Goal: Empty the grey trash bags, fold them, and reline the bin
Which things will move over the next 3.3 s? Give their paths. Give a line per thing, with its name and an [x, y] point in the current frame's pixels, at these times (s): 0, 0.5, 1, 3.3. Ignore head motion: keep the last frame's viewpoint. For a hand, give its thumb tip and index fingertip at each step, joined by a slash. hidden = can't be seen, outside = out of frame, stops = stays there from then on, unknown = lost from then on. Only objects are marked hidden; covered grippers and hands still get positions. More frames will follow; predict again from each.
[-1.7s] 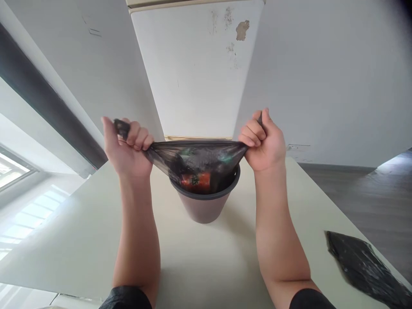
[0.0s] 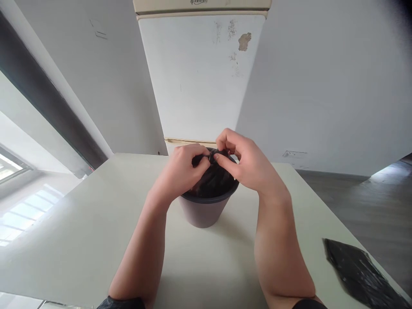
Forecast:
grey trash bag filled with rubbish: [211, 177] [207, 180] [206, 175] [364, 210]
mauve plastic bin with dark rim: [204, 206] [204, 206] [204, 206] [206, 185]
left hand: [206, 160]/[210, 168] [203, 159]/[192, 170] [196, 149]/[198, 149] [200, 153]/[200, 149]
right hand: [216, 158]/[221, 156] [207, 171]/[210, 172] [220, 159]/[231, 170] outside/[386, 198]

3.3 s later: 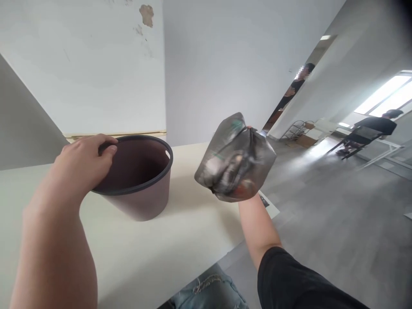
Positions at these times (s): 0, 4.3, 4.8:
grey trash bag filled with rubbish: [236, 161] [210, 181] [210, 181]
empty grey trash bag: hidden [104, 151] [116, 145]
mauve plastic bin with dark rim: [136, 182] [135, 199] [135, 199]
left hand: [115, 148]/[118, 143] [96, 120]/[93, 149] [90, 125]/[90, 125]
right hand: [259, 143]/[242, 152] [118, 156]/[120, 140] [163, 118]/[166, 131]

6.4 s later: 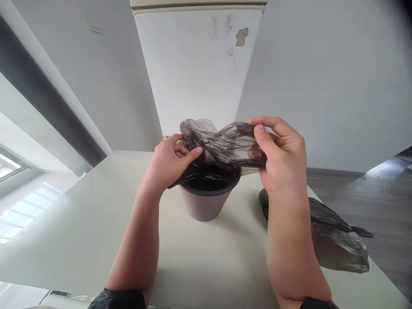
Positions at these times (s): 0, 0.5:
empty grey trash bag: [216, 150] [205, 148]
left hand: [205, 151]/[193, 143] [163, 126]/[158, 122]
right hand: [257, 124]/[251, 125] [283, 119]/[274, 120]

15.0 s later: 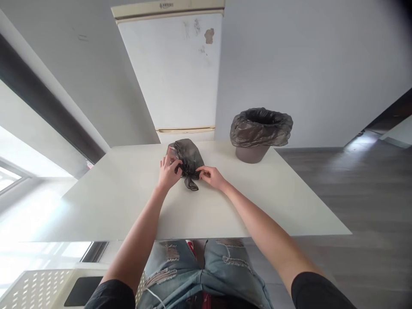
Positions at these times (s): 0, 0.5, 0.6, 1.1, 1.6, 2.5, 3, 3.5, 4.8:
grey trash bag filled with rubbish: [187, 160] [183, 161] [183, 163] [186, 167] [190, 165] [188, 179] [189, 174] [189, 177] [188, 178]
left hand: [178, 166]/[181, 163] [181, 177]/[181, 176] [180, 175]/[181, 177] [178, 175]/[176, 178] unknown
right hand: [200, 175]/[195, 172] [195, 177]/[192, 177] [196, 175]/[195, 178] [201, 172]/[199, 173] [212, 167]/[216, 171] [213, 167]/[214, 166] [209, 179]/[207, 177] [215, 176]/[215, 177] [201, 182]/[201, 185]

